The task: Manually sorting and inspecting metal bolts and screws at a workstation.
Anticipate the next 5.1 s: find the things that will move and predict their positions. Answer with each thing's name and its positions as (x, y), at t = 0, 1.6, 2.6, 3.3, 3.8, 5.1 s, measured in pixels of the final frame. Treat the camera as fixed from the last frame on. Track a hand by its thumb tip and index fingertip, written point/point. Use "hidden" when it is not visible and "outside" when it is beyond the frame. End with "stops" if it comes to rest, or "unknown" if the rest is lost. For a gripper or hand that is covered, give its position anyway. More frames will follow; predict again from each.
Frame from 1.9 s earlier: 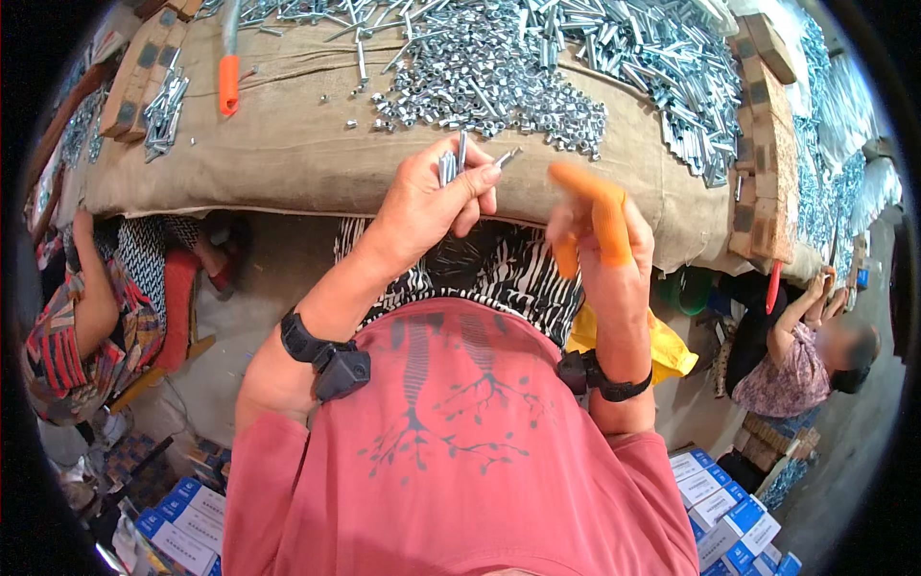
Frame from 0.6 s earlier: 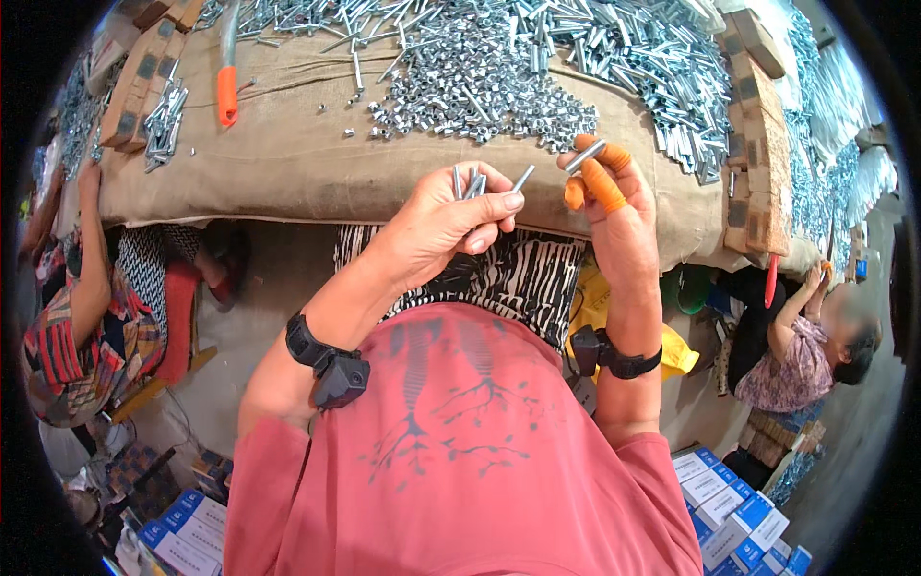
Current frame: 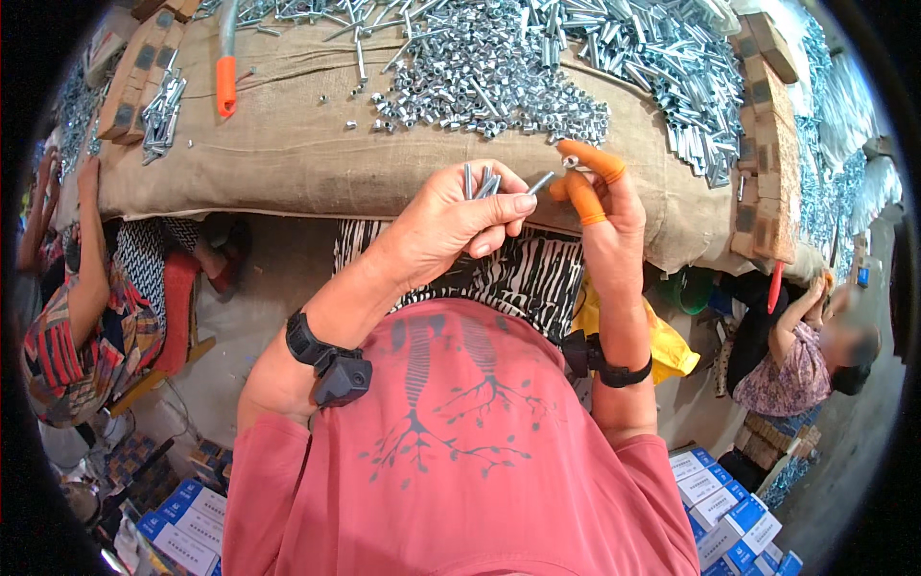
bunch of silver bolts: (482, 184) (474, 190) (466, 180) (425, 168) (484, 172) (499, 195)
silver metal sleeve: (571, 163) (528, 191) (514, 173) (480, 217) hidden hidden
small silver nut: hidden (546, 177) (535, 160) hidden hidden hidden
left hand: (529, 196)/(522, 201) (520, 203)/(518, 206) (511, 188)/(505, 184) (467, 156)/(478, 138) (505, 166)/(527, 158) (521, 194)/(534, 194)
right hand: (567, 183)/(569, 150) (552, 184)/(545, 157) (613, 200)/(529, 174) (532, 224)/(525, 172) (677, 140)/(686, 120) (596, 169)/(582, 152)

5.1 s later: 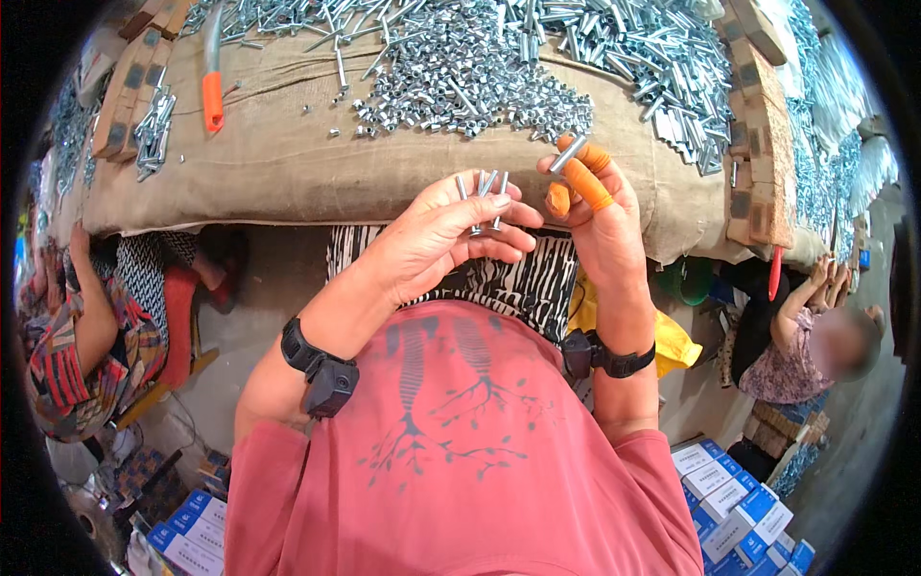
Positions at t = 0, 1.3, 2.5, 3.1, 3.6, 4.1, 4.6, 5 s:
bunch of silver bolts: (482, 193) (459, 168) (458, 187) (458, 188) (453, 178) (448, 184) (441, 214) (479, 166)
silver metal sleeve: (568, 153) (502, 167) (514, 199) (516, 201) (516, 189) (503, 196) (480, 248) hidden
small silver nut: hidden (526, 125) (532, 187) (535, 191) (533, 179) (517, 188) (494, 260) hidden
left hand: (503, 191)/(518, 191) (493, 172)/(496, 185) (498, 199)/(494, 211) (499, 202)/(496, 211) (495, 184)/(487, 197) (486, 197)/(478, 208) (471, 220)/(478, 220) (488, 167)/(502, 159)
right hand: (580, 162)/(565, 146) (546, 147)/(549, 134) (533, 176)/(534, 186) (549, 174)/(532, 179) (554, 179)/(536, 176) (525, 187)/(527, 178) (596, 141)/(602, 138) (638, 124)/(653, 125)

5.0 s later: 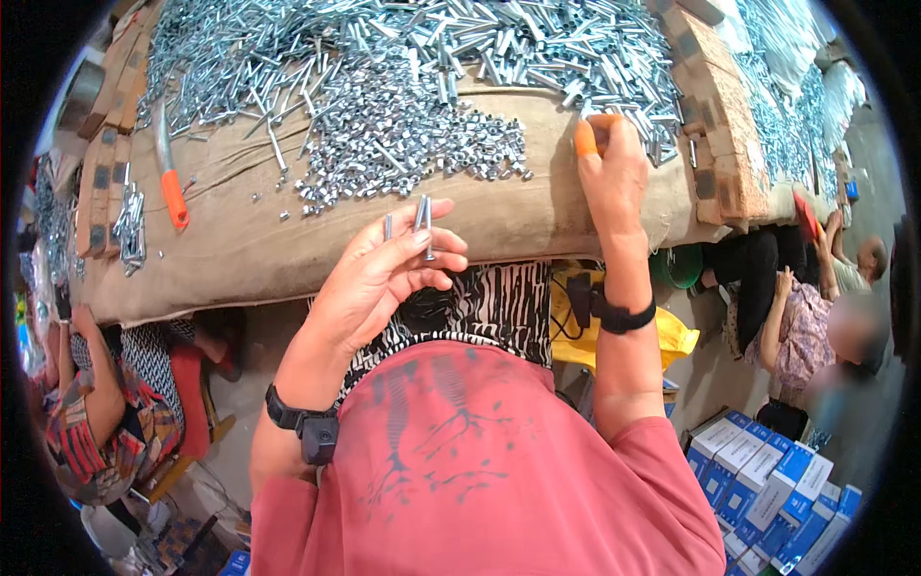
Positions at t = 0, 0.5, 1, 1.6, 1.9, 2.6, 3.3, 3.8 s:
bunch of silver bolts: (417, 222) (422, 237) (422, 233) (407, 226) (409, 222) (414, 223) (422, 245) (389, 229)
silver metal sleeve: hidden (540, 133) (493, 192) (489, 193) (471, 202) (454, 217) (468, 251) (428, 222)
small silver nut: hidden hidden hidden hidden hidden (522, 177) (476, 195) (439, 211)
left hand: (422, 224)/(441, 206) (450, 244)/(452, 248) (457, 243)/(458, 246) (446, 235)/(443, 238) (444, 231)/(443, 231) (442, 229)/(448, 225) (451, 257)/(457, 257) (423, 237)/(428, 235)
right hand: (578, 131)/(595, 127) (548, 151)/(545, 139) (506, 204)/(486, 181) (505, 204)/(499, 170) (489, 227)/(462, 203) (529, 185)/(530, 166) (481, 227)/(484, 237) (531, 202)/(468, 170)

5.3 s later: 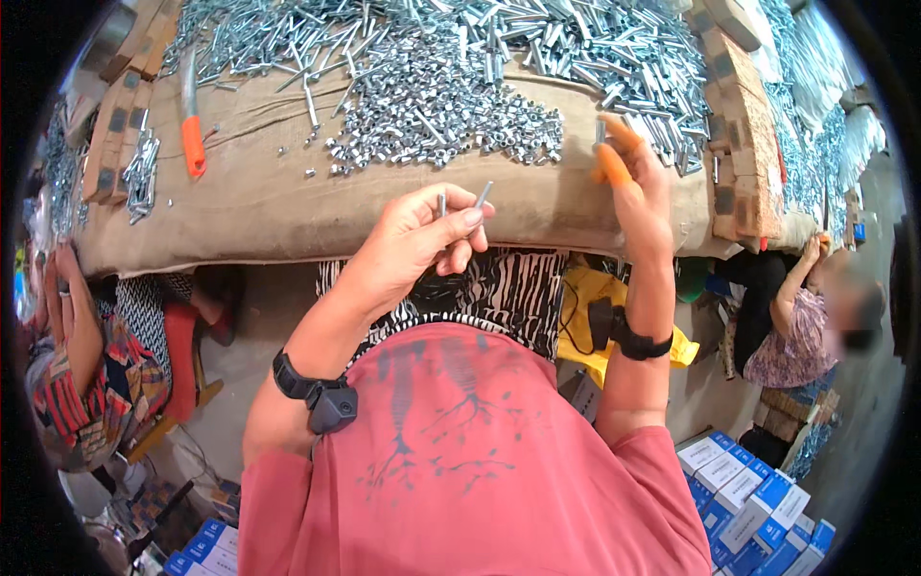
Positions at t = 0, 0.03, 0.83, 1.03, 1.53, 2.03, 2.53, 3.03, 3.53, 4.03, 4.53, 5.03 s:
bunch of silver bolts: (455, 206) (456, 205) (449, 211) (430, 201) (426, 197) (444, 216) (445, 218) (436, 219) (452, 230) (447, 237) (410, 212) (400, 234)
silver metal sleeve: (600, 135) (591, 142) (500, 195) (474, 192) (464, 185) (491, 208) (490, 213) (485, 218) (490, 227) (500, 227) (459, 195) (449, 238)
small silver nut: hidden hidden hidden hidden (516, 158) (505, 192) (501, 202) (500, 205) (508, 210) (516, 217) (470, 184) hidden
left hand: (477, 209)/(489, 212) (480, 208)/(490, 216) (488, 213)/(487, 222) (469, 202)/(467, 211) (461, 193)/(460, 204) (485, 220)/(483, 229) (489, 227)/(480, 233) (478, 230)/(469, 236) (494, 239)/(478, 245) (496, 239)/(485, 242) (458, 207)/(448, 213) (443, 243)/(432, 232)
right hand: (603, 154)/(609, 125) (597, 157)/(601, 126) (508, 208)/(501, 175) (530, 174)/(525, 154) (519, 168)/(523, 161) (522, 188)/(501, 173) (510, 197)/(500, 183) (508, 208)/(492, 187) (495, 199)/(501, 203) (577, 176)/(509, 148) (573, 184)/(505, 149) (532, 187)/(525, 184)

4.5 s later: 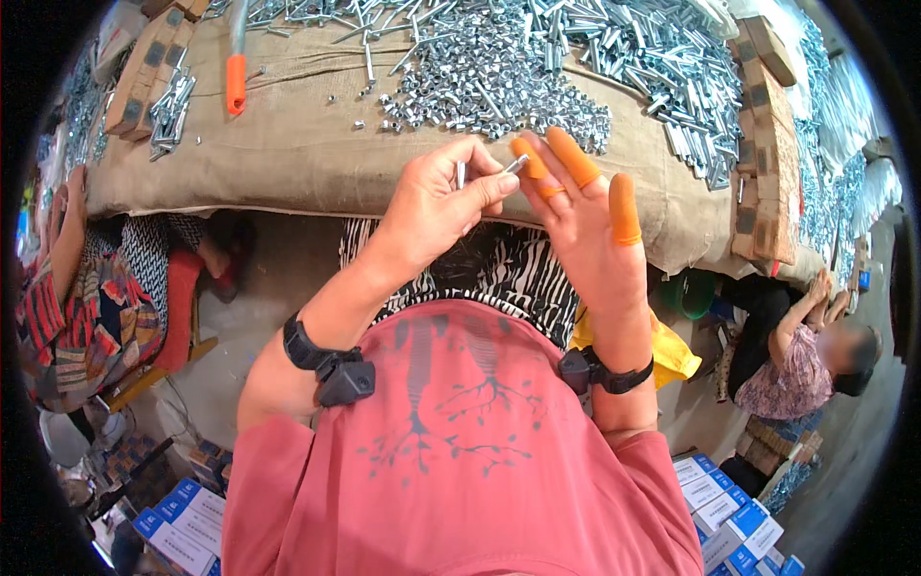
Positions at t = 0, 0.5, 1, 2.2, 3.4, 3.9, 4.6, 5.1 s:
bunch of silver bolts: (460, 176) (444, 197) (522, 181) (533, 185) (535, 198) (529, 203) (501, 177) (495, 161)
silver metal sleeve: (512, 167) (491, 209) hidden hidden hidden hidden hidden hidden
silver metal sleeve: hidden hidden hidden (569, 161) (545, 191) (540, 199) (512, 172) (504, 155)
small silver nut: hidden hidden hidden hidden (559, 177) (557, 190) (530, 163) (517, 146)
left hand: (510, 178)/(498, 183) (486, 212)/(475, 201) (524, 189)/(544, 181) (530, 198)/(531, 190) (525, 194)/(522, 202) (527, 206)/(522, 211) (498, 181)/(498, 183) (488, 169)/(485, 173)
right hand: (623, 174)/(561, 132) (578, 174)/(569, 170) (663, 146)/(674, 141) (566, 184)/(561, 159) (566, 188)/(567, 158) (560, 196)/(553, 175) (610, 180)/(558, 139) (615, 173)/(562, 130)

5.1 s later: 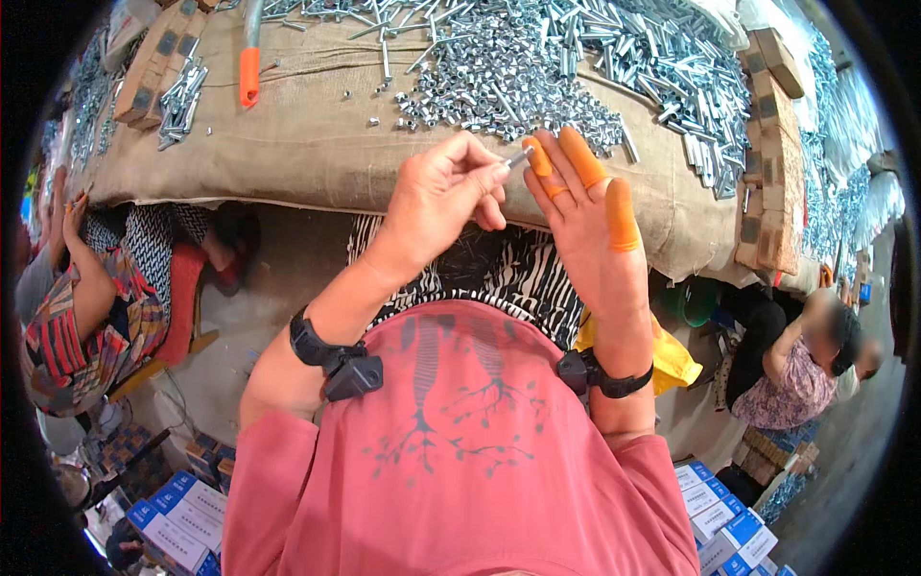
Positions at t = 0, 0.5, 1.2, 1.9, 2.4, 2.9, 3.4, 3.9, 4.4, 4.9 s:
bunch of silver bolts: (508, 164) (525, 212) hidden hidden hidden hidden hidden hidden hidden hidden
silver metal sleeve: (517, 158) (536, 216) hidden hidden hidden hidden hidden hidden hidden hidden
silver metal sleeve: (630, 144) (630, 144) (633, 140) (595, 171) (556, 174) (544, 167) (553, 184) (551, 189) (541, 204) hidden
long silver bolt: (504, 101) (504, 101) (479, 60) (551, 190) (547, 179) (540, 171) (547, 189) (544, 193) (534, 207) hidden
small silver nut: (530, 150) (550, 217) hidden hidden hidden hidden hidden hidden hidden hidden
small silver nut: hidden hidden hidden hidden hidden (595, 152) (571, 170) (563, 183) (553, 197) hidden
left hand: (501, 171)/(498, 175) (512, 197)/(515, 198) (479, 76)/(486, 73) (538, 195)/(538, 201) (532, 177)/(535, 189) (532, 180)/(529, 178) (537, 192)/(534, 194) (539, 204)/(531, 202) (532, 212)/(524, 212) (501, 165)/(495, 171)
right hand: (626, 178)/(573, 135) (559, 185)/(552, 185) (635, 159)/(639, 147) (606, 182)/(588, 163) (582, 188)/(578, 159) (602, 163)/(613, 157) (583, 176)/(576, 153) (570, 172)/(569, 181) (552, 184)/(558, 184) (638, 182)/(579, 133)

